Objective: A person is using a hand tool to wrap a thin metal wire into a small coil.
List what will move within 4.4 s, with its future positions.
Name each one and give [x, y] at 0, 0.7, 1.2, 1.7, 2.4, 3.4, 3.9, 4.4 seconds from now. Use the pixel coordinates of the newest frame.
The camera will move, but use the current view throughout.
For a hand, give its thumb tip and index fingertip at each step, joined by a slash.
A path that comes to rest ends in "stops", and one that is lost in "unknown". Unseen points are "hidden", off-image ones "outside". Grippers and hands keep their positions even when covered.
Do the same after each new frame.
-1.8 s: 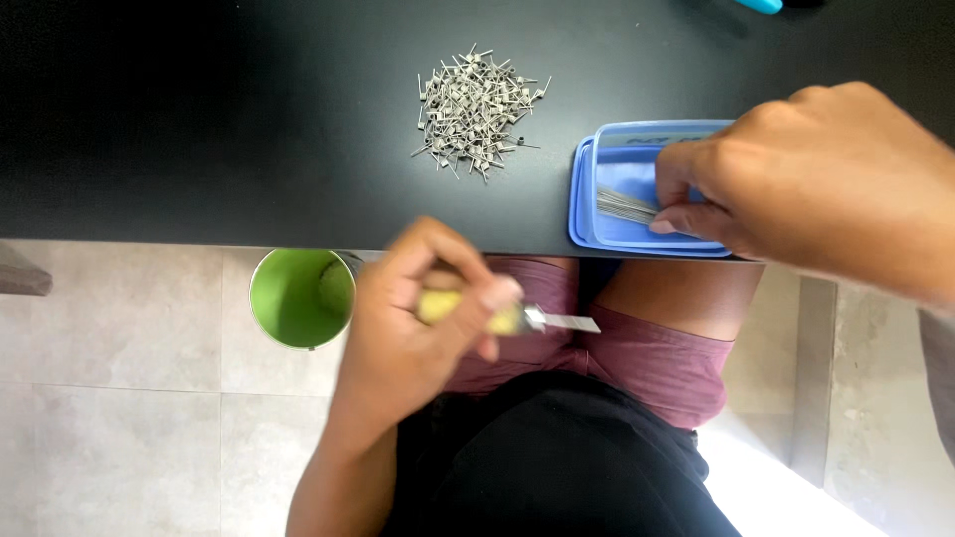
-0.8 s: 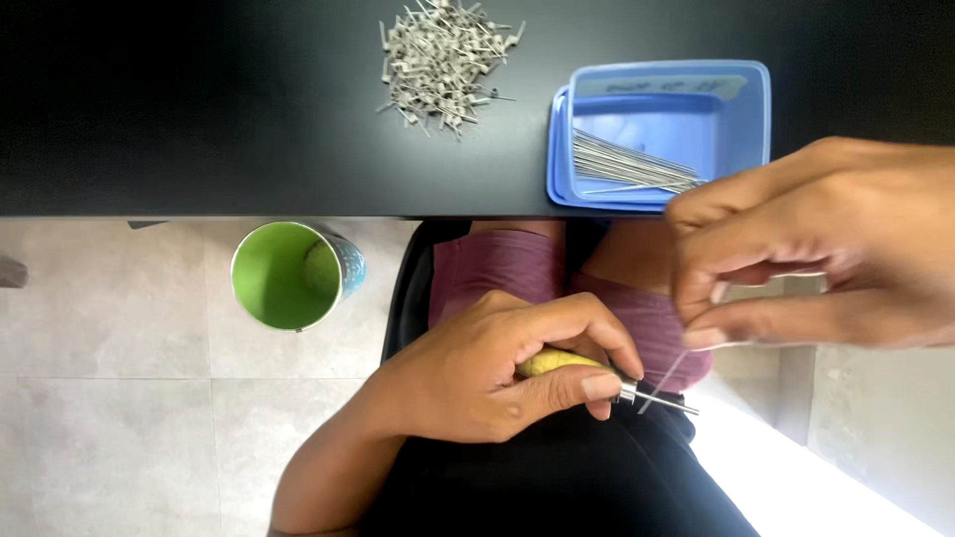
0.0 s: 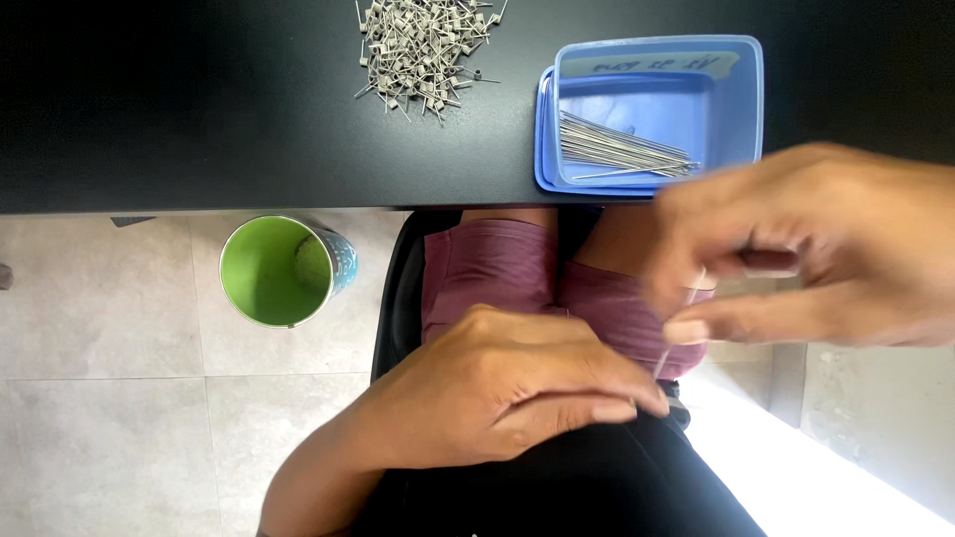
yellow-handled mandrel tool: [589, 392] [565, 311] [579, 321] [611, 291] [583, 275] [578, 273] [604, 272] [324, 139]
dark cylindrical winding tool: [770, 263] [721, 290] [703, 306] [714, 286] [707, 281] [708, 280] [714, 281] hidden
thin metal wire: [676, 328] [592, 235] [624, 348] [655, 243] [654, 319] [654, 298] [669, 280] [363, 116]
left hand: [625, 416]/[664, 403] [584, 326]/[608, 296] [602, 337]/[625, 291] [623, 294]/[624, 258] [592, 269]/[664, 260] [576, 281]/[663, 259] [637, 309]/[599, 253] [323, 73]/[280, 125]
right hand: [676, 338]/[671, 342] [704, 311]/[749, 283] [710, 333]/[735, 278] [709, 316]/[743, 258] [713, 335]/[706, 256] [733, 351]/[702, 231] [717, 299]/[710, 304] [712, 123]/[684, 118]

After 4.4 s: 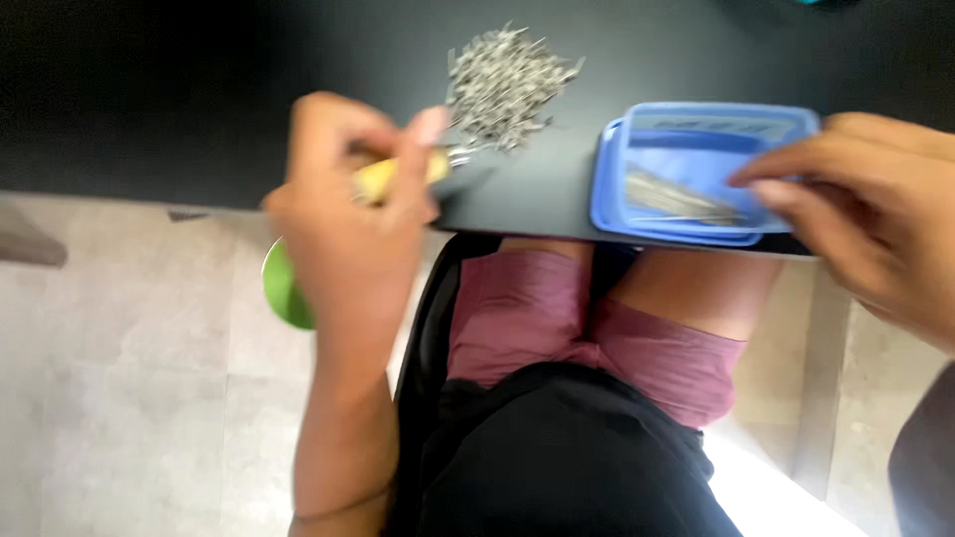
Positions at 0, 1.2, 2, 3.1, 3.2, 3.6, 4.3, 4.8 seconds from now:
yellow-handled mandrel tool: [425, 169] [624, 380] [640, 424] [634, 339] [639, 344] [668, 332] [662, 322] [684, 328]
dark cylindrical winding tool: hidden hidden hidden [738, 343] [741, 347] [751, 329] [753, 323] [757, 331]
thin metal wire: hidden [712, 379] [722, 377] [669, 280] [674, 284] [702, 330] [699, 288] [710, 327]
left hand: [434, 116]/[392, 154] [643, 390]/[658, 383] [660, 448]/[699, 445] [654, 366]/[682, 316] [663, 370]/[687, 317] [673, 335]/[687, 322] [662, 316]/[677, 304] [680, 324]/[719, 303]
right hand: [760, 184]/[732, 177] [721, 369]/[739, 374] [706, 398]/[716, 409] [740, 376]/[778, 345] [755, 368]/[775, 347] [782, 356]/[769, 343] [758, 354]/[778, 301] [798, 347]/[782, 356]

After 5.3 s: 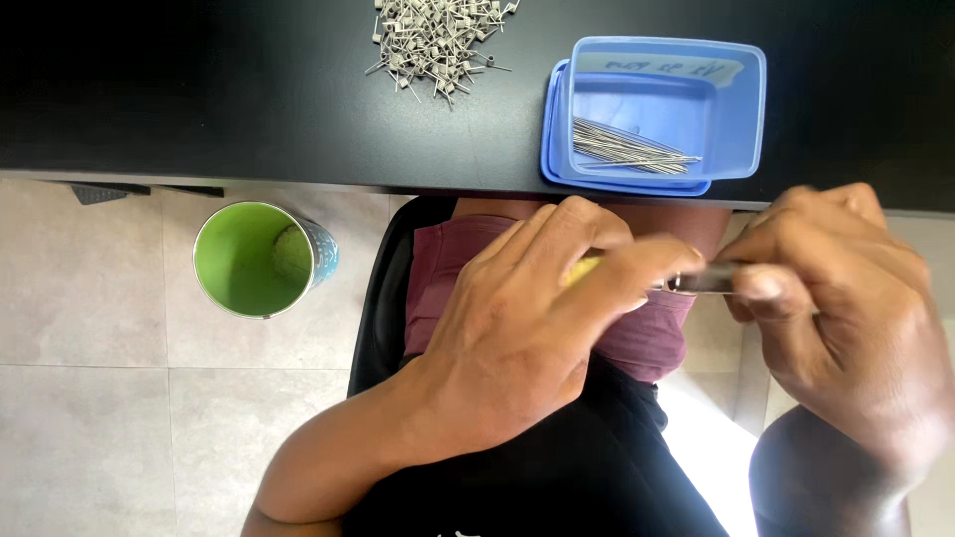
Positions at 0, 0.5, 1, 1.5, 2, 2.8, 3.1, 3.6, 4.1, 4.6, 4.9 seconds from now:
yellow-handled mandrel tool: [588, 268] [627, 274] [530, 203] [390, 168] [574, 326] [585, 355] [595, 375] [562, 278] [583, 284] [618, 294] [611, 276]
dark cylindrical winding tool: [718, 279] [716, 276] [778, 214] hidden hidden hidden hidden [747, 292] [701, 284] [718, 286] [711, 277]
thin metal wire: [671, 283] [670, 279] [575, 205] hidden hidden hidden hidden hidden hidden hidden hidden
thin metal wire: hidden hidden hidden hidden hidden [664, 324] [667, 330] [600, 204] [615, 215] [666, 306] [660, 248]
left hand: [607, 260]/[683, 260] [637, 280]/[661, 250] [551, 158]/[518, 172] [376, 101]/[347, 127] [575, 312]/[585, 310] [612, 375]/[621, 355] [619, 399]/[656, 383] [585, 292]/[608, 278] [605, 304]/[629, 263] [648, 301]/[656, 264] [613, 273]/[643, 264]
right hand: [748, 281]/[733, 303] [694, 308]/[705, 270] [754, 229]/[749, 222] [649, 166]/[698, 145] [669, 165]/[686, 158] [647, 351]/[657, 368] [650, 357]/[670, 368] [718, 327]/[708, 266] [680, 351]/[730, 279] [755, 305]/[739, 280] [713, 294]/[745, 259]

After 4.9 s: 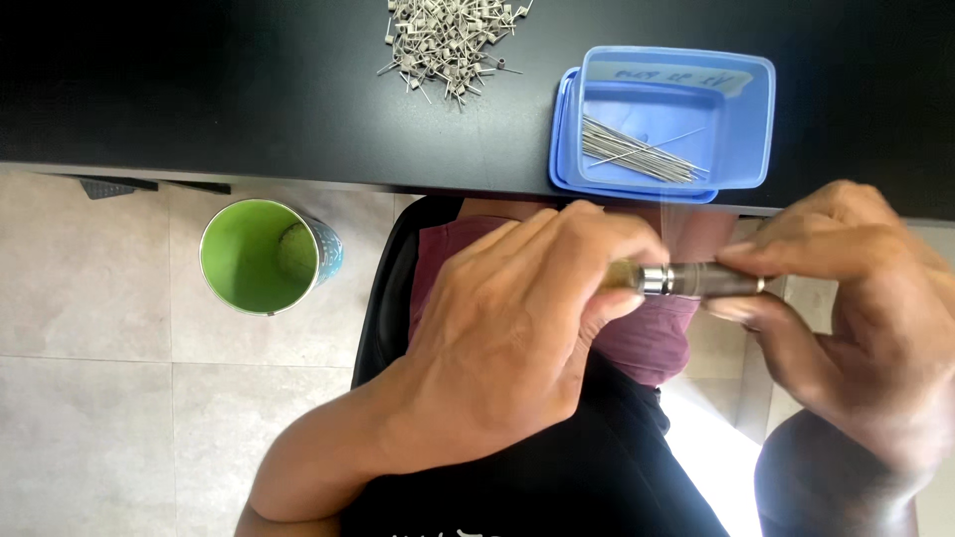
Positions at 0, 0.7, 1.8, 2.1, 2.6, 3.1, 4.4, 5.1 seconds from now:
yellow-handled mandrel tool: [621, 276] [590, 261] [644, 273] [622, 260] [360, 118] [493, 259] [602, 360] [603, 354]
dark cylindrical winding tool: [718, 280] [717, 277] [725, 273] [723, 278] hidden hidden hidden [796, 253]
thin metal wire: [668, 251] [663, 313] [678, 287] [684, 269] [432, 98] hidden hidden hidden
left hand: [622, 274]/[653, 265] [593, 260]/[677, 250] [647, 268]/[674, 251] [651, 296]/[613, 246] [420, 58]/[353, 89] [505, 225]/[474, 225] [630, 392]/[653, 379] [620, 372]/[615, 320]
right hand: [720, 297]/[752, 263] [705, 327]/[715, 244] [681, 300]/[728, 248] [721, 288]/[711, 307] [737, 139]/[697, 138] [669, 169]/[696, 157] [666, 357]/[680, 363] [723, 303]/[719, 319]

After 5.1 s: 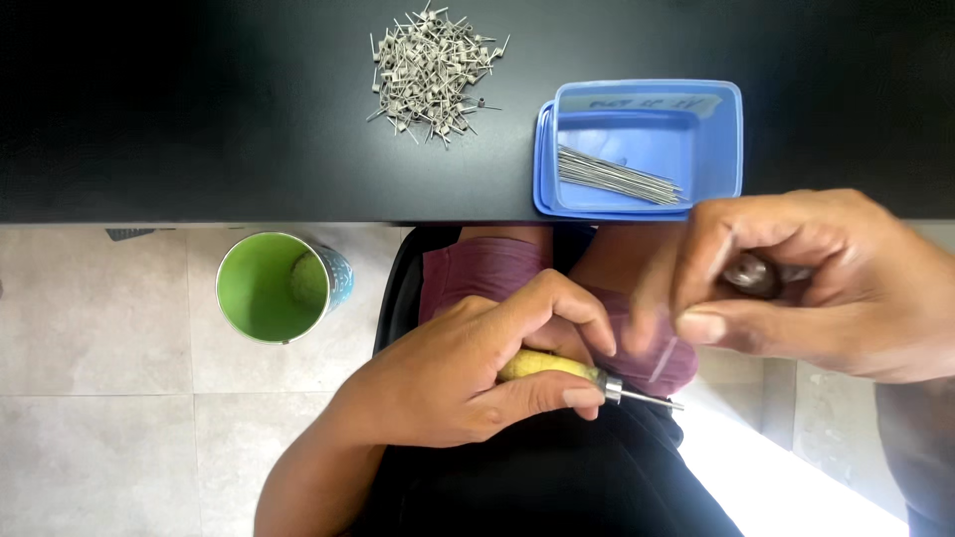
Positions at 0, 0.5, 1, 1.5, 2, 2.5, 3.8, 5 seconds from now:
yellow-handled mandrel tool: [582, 377] [577, 384] [578, 389] [561, 355] [552, 320] [560, 324] [576, 295] [615, 298]
dark cylindrical winding tool: [752, 274] [739, 250] [728, 228] [718, 208] [708, 305] [726, 322] [695, 306] [712, 295]
thin metal wire: [670, 351] [685, 375] [660, 359] [605, 280] [584, 247] [586, 267] [641, 354] [658, 293]
left hand: [596, 395]/[594, 344] [596, 403]/[606, 365] [599, 413]/[607, 389] [580, 372]/[611, 353] [577, 339]/[598, 312] [582, 348]/[609, 305] [588, 286]/[651, 289] [627, 297]/[633, 278]
right hand: [689, 325]/[688, 340] [686, 382]/[706, 384] [647, 382]/[663, 379] [683, 295]/[685, 162] [695, 341]/[751, 285] [692, 354]/[678, 331] [731, 319]/[717, 325] [715, 323]/[728, 271]

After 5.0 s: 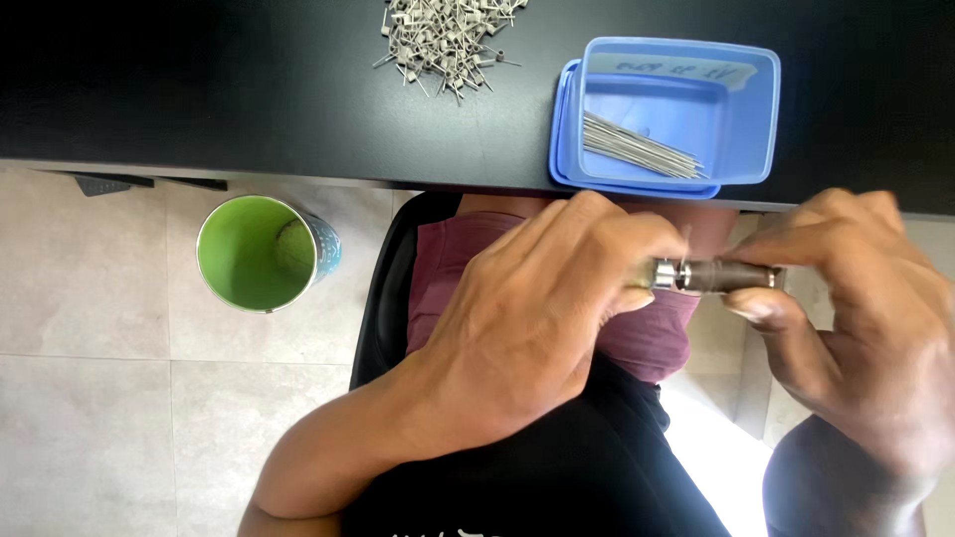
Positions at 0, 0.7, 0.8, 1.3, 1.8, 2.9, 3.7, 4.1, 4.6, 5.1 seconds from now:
yellow-handled mandrel tool: [639, 273] [619, 259] [591, 243] [344, 91] [513, 274] [588, 352] [558, 276] [584, 289] [613, 279] [590, 259]
dark cylindrical winding tool: [733, 277] [722, 281] [716, 271] hidden hidden hidden [737, 297] [700, 295] [717, 276] [719, 276]
thin metal wire: [680, 272] [681, 275] [665, 262] [388, 72] hidden hidden hidden hidden hidden hidden
thin metal wire: hidden hidden hidden hidden hidden [662, 330] [594, 201] [620, 219] [665, 277] [668, 321]
left hand: [649, 273]/[664, 251] [648, 299]/[615, 237] [635, 254]/[576, 219] [340, 26]/[297, 75] [519, 245]/[491, 237] [611, 371]/[617, 355] [579, 294]/[605, 272] [606, 316]/[637, 271] [642, 287]/[650, 265] [584, 263]/[679, 255]
right hand: [736, 306]/[749, 254] [723, 290]/[712, 312] [706, 294]/[708, 253] [691, 143]/[690, 130] [678, 158]/[690, 145] [664, 335]/[679, 348] [717, 340]/[737, 262] [686, 368]/[738, 298] [752, 290]/[742, 275] [764, 286]/[748, 291]

